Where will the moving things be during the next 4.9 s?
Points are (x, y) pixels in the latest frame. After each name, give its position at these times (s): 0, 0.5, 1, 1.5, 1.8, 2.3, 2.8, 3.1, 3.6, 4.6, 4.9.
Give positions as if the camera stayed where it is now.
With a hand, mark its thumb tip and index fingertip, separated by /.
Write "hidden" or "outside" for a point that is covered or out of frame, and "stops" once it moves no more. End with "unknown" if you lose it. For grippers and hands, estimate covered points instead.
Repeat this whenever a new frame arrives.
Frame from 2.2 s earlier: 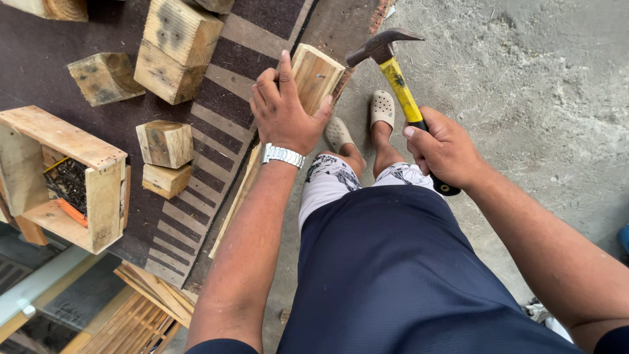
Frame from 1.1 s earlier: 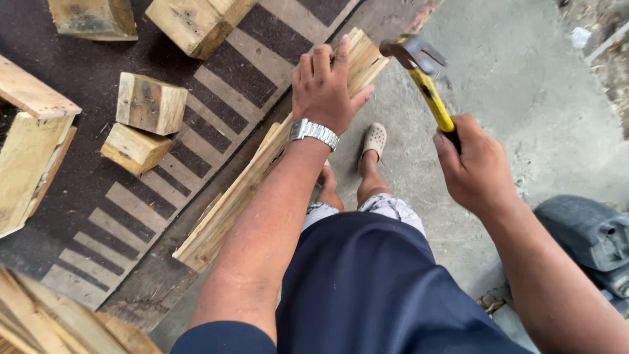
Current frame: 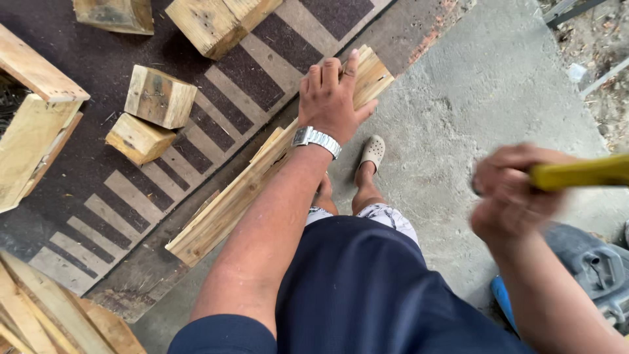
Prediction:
claw hammer with yellow and black handle: (585, 173) (406, 157) outside outside (435, 128) (526, 111) (443, 135) (434, 129) (458, 114) (516, 81) (492, 122)
left hand: (372, 103)/(351, 48) (352, 135)/(330, 84) (402, 116)/(356, 58) (346, 146)/(300, 83) (336, 151)/(293, 89) (340, 152)/(292, 90) (340, 151)/(291, 93) (355, 171)/(303, 127) outside (403, 124)/(371, 69) (363, 100)/(338, 56)
right hand: (497, 167)/(500, 156) (400, 181)/(406, 181) outside (559, 191)/(548, 187) (444, 156)/(458, 162) (493, 156)/(496, 161) (457, 155)/(467, 155) (434, 156)/(443, 157) (460, 147)/(463, 151) (520, 112)/(523, 116) (518, 137)/(516, 128)

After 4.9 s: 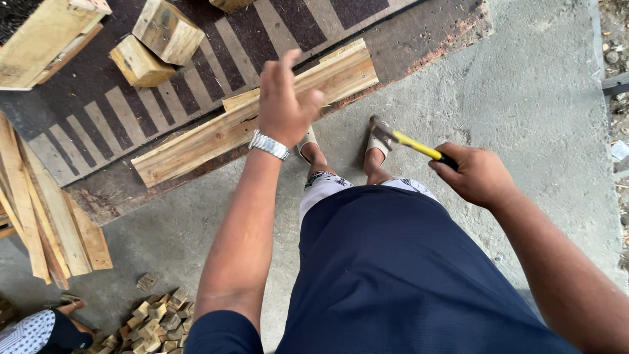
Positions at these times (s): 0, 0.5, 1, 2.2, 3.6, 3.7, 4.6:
claw hammer with yellow and black handle: (421, 148) (411, 143) (416, 148) (421, 131) (390, 98) (377, 95) (458, 101)
small bunch of nails: hidden (301, 105) (308, 107) (318, 65) (316, 70) (318, 67) hidden
left hand: (311, 93)/(296, 51) (299, 109)/(306, 83) (305, 105)/(305, 100) (329, 63)/(326, 61) (321, 68)/(318, 64) (322, 68)/(318, 63) (271, 61)/(267, 67)
right hand: (434, 167)/(440, 160) (422, 161)/(426, 156) (425, 167)/(431, 166) (425, 156)/(429, 152) (389, 119)/(396, 110) (386, 122)/(394, 113) (406, 119)/(409, 109)

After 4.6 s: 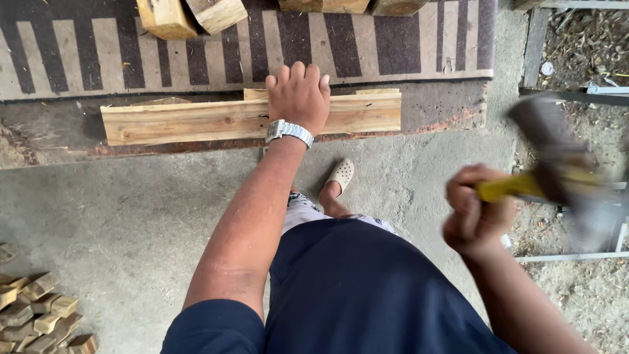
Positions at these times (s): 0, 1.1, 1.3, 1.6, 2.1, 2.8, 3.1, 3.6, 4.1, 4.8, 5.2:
claw hammer with yellow and black handle: (511, 186) (459, 131) (506, 200) (545, 156) (516, 189) (405, 142) (384, 127) (188, 103) (181, 112) (187, 121) (186, 123)
long wooden plank with attached blocks: (253, 119) (253, 119) (253, 119) (253, 119) (253, 119) (253, 119) (253, 119) (239, 110) (229, 118) (222, 120) (222, 120)
left hand: (323, 78)/(315, 81) (320, 77)/(311, 82) (320, 77)/(313, 81) (321, 78)/(316, 82) (316, 75)/(313, 80) (317, 73)/(312, 65) (258, 116)/(253, 104) (135, 143)/(107, 108) (118, 153)/(92, 107) (110, 155)/(74, 92) (116, 155)/(83, 96)
right hand: (458, 184)/(461, 176) (458, 167)/(461, 167) (453, 190)/(447, 180) (488, 170)/(484, 161) (443, 162)/(447, 160) (405, 167)/(414, 167) (390, 156)/(395, 144) (201, 143)/(210, 112) (198, 142)/(194, 113) (201, 144)/(201, 123) (198, 145)/(199, 124)

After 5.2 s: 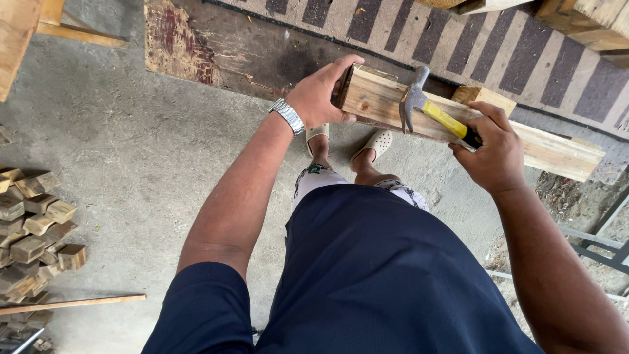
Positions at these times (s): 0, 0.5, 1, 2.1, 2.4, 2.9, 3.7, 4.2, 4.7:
claw hammer with yellow and black handle: (446, 120) (445, 120) (445, 119) (444, 120) (446, 117) (445, 115) (445, 116) (448, 119) (473, 177)
long wooden plank with attached blocks: (472, 127) (473, 127) (473, 126) (472, 126) (463, 125) (451, 124) (452, 122) (483, 134) (418, 123)
small bunch of nails: hidden hidden hidden hidden hidden hidden hidden (287, 93) (300, 180)
left hand: (353, 124)/(363, 57) (356, 124)/(363, 61) (359, 122)/(364, 60) (355, 123)/(366, 54) (350, 121)/(361, 56) (349, 117)/(359, 54) (348, 120)/(360, 57) (292, 101)/(299, 73) (298, 171)/(303, 163)
right hand: (453, 146)/(466, 128) (452, 145)/(465, 129) (452, 144)/(466, 129) (453, 145)/(466, 129) (452, 143)/(467, 128) (450, 143)/(464, 127) (451, 143)/(464, 127) (448, 149)/(469, 128) (471, 195)/(478, 193)

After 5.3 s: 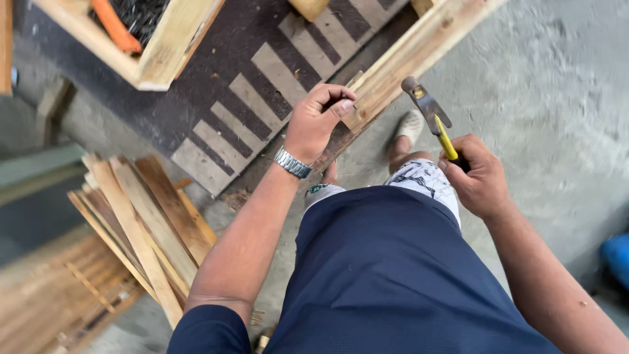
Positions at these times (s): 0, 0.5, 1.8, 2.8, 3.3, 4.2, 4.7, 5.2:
claw hammer with yellow and black handle: (445, 141) (426, 174) (412, 164) (425, 164) (436, 164) (491, 171) (537, 257) (401, 149)
small bunch of nails: (340, 102) (365, 104) hidden hidden hidden hidden hidden hidden
left hand: (348, 103)/(352, 96) (378, 105)/(378, 101) (370, 104)/(378, 99) (366, 129)/(353, 65) (366, 130)/(354, 65) (367, 128)/(353, 61) stops
right hand: (443, 163)/(444, 158) (419, 196)/(423, 192) (407, 184)/(415, 180) (418, 189)/(423, 184) (430, 194)/(433, 191) (453, 192)/(451, 192) (452, 209)/(457, 199) (407, 169)/(416, 164)

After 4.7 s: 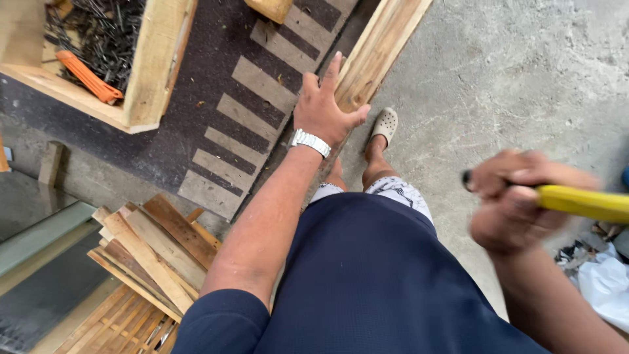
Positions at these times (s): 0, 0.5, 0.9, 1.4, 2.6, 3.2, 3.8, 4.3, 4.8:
claw hammer with yellow and black handle: (585, 203) (408, 127) (413, 114) (452, 99) (416, 103) (405, 110) (393, 153) (411, 156) (429, 126)
left hand: (365, 114)/(336, 54) (366, 110)/(336, 51) (365, 108)/(333, 50) (368, 105)/(334, 48) (366, 102)/(330, 44) (367, 103)/(329, 47) (337, 83)/(333, 52) (321, 79)/(310, 51) (286, 146)/(290, 132)
right hand: (480, 175)/(482, 163) (420, 145)/(427, 138) (419, 136)/(430, 136) (437, 124)/(448, 123) (419, 123)/(429, 117) (413, 130)/(427, 129) (392, 169)/(390, 173) (404, 174)/(403, 175) (437, 171)/(437, 149)

